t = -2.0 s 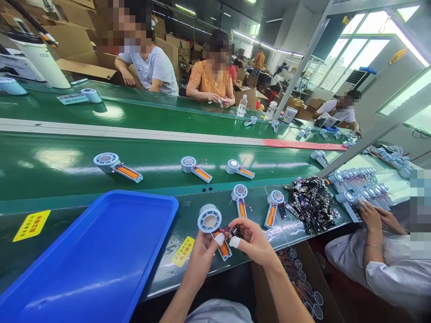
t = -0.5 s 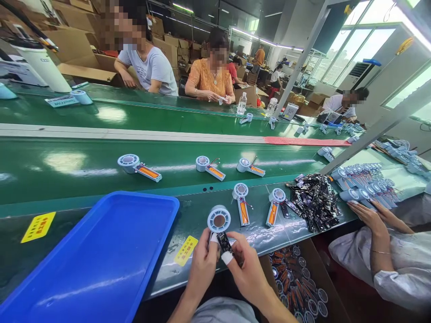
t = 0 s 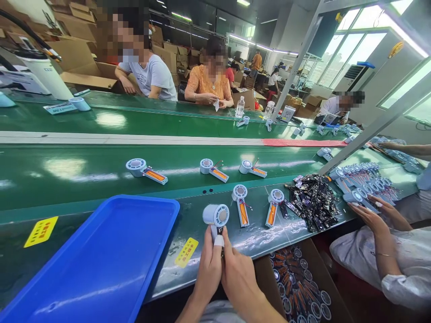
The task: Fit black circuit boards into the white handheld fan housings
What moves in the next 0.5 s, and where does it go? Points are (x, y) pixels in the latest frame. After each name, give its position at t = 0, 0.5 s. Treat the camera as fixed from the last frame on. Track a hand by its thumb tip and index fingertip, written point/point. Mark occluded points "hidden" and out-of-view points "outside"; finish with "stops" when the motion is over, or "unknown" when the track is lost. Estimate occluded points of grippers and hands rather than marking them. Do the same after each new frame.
white fan housing: (217, 224) (214, 212)
black circuit board: (220, 239) (215, 219)
blue plastic tray: (98, 263) (92, 278)
left hand: (217, 236)/(216, 224) (174, 238)/(178, 232)
right hand: (225, 259)/(219, 231) (220, 232)/(218, 211)

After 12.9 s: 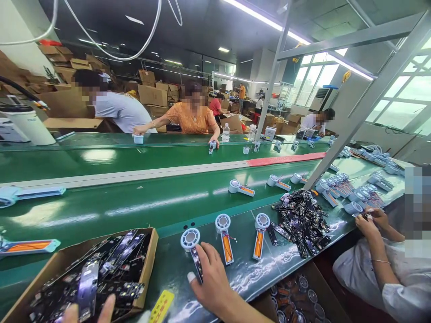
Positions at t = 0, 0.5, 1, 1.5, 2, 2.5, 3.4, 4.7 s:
white fan housing: (225, 235) (225, 235) (225, 235) (225, 235) (225, 235) (220, 250) (220, 250) (217, 254)
white fan housing: (240, 188) (237, 189) (236, 219) (234, 228) (236, 234) stops
black circuit board: hidden hidden hidden hidden hidden hidden (89, 312) (193, 282)
right hand: (198, 283)/(194, 251) (237, 190)/(239, 185) (238, 237)/(233, 233) (223, 252)/(220, 237) (230, 269)/(220, 263) (215, 271)/(206, 272) (221, 271)/(211, 271) (221, 265)/(210, 266)

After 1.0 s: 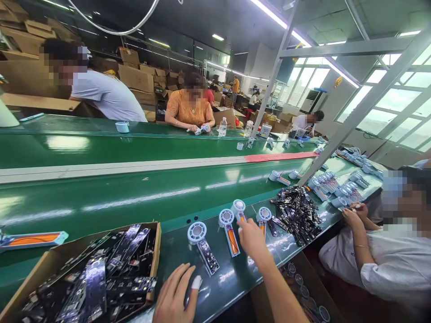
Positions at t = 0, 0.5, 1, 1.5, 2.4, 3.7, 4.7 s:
white fan housing: (229, 229) (229, 229) (229, 229) (223, 241) (224, 241) (222, 244) (223, 265)
white fan housing: (240, 212) (239, 219) (240, 225) stops
black circuit board: hidden hidden hidden hidden (105, 305) (203, 271) (200, 273)
left hand: (190, 283)/(194, 268) (208, 261)/(208, 244) (155, 319)/(160, 303) outside/(158, 322) (116, 295)/(137, 274) (211, 274)/(210, 272) (211, 271)/(211, 273)
right hand: (242, 228)/(237, 225) (228, 242)/(225, 228) (238, 257)/(228, 252) (223, 259)/(214, 261) (229, 260)/(220, 260) (229, 254)/(218, 255) (235, 259)/(227, 257)

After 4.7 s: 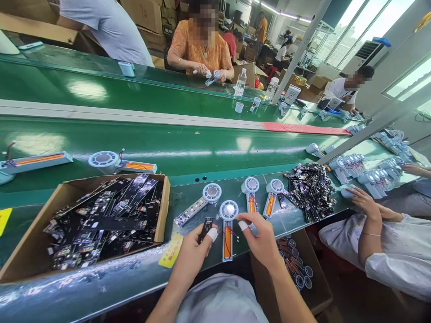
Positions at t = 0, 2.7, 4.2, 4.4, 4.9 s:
white fan housing: (228, 226) (182, 207) (222, 234) stops
black circuit board: (206, 229) hidden (194, 250) (206, 249) (192, 245)
right hand: (241, 224)/(234, 220) outside (234, 234)/(225, 231) (231, 233)/(222, 233) (221, 243)/(210, 238)

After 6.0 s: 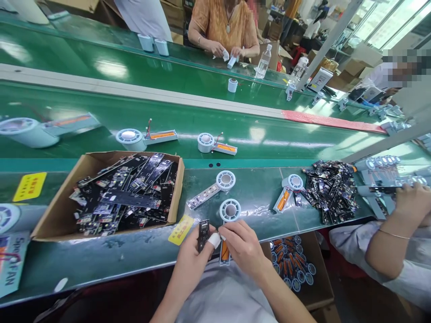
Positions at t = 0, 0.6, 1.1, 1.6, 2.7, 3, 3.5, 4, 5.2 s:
black circuit board: (203, 234) (206, 238) (210, 234) (209, 236) (215, 232) (203, 235) (207, 232) (207, 231) (216, 229)
left hand: (217, 234)/(213, 232) (212, 239)/(216, 232) (211, 237)/(214, 233) (211, 239)/(215, 232) (207, 237)/(214, 233) (202, 238)/(205, 225) (201, 243)/(219, 228) (202, 243)/(220, 233) (209, 242)/(216, 227)
right hand: (226, 235)/(214, 231) (224, 231)/(216, 233) (224, 229)/(219, 234) (224, 227)/(222, 236) (230, 227)/(223, 224) (241, 238)/(234, 224) (236, 239)/(219, 239) (225, 235)/(219, 238) (224, 227)/(221, 235)

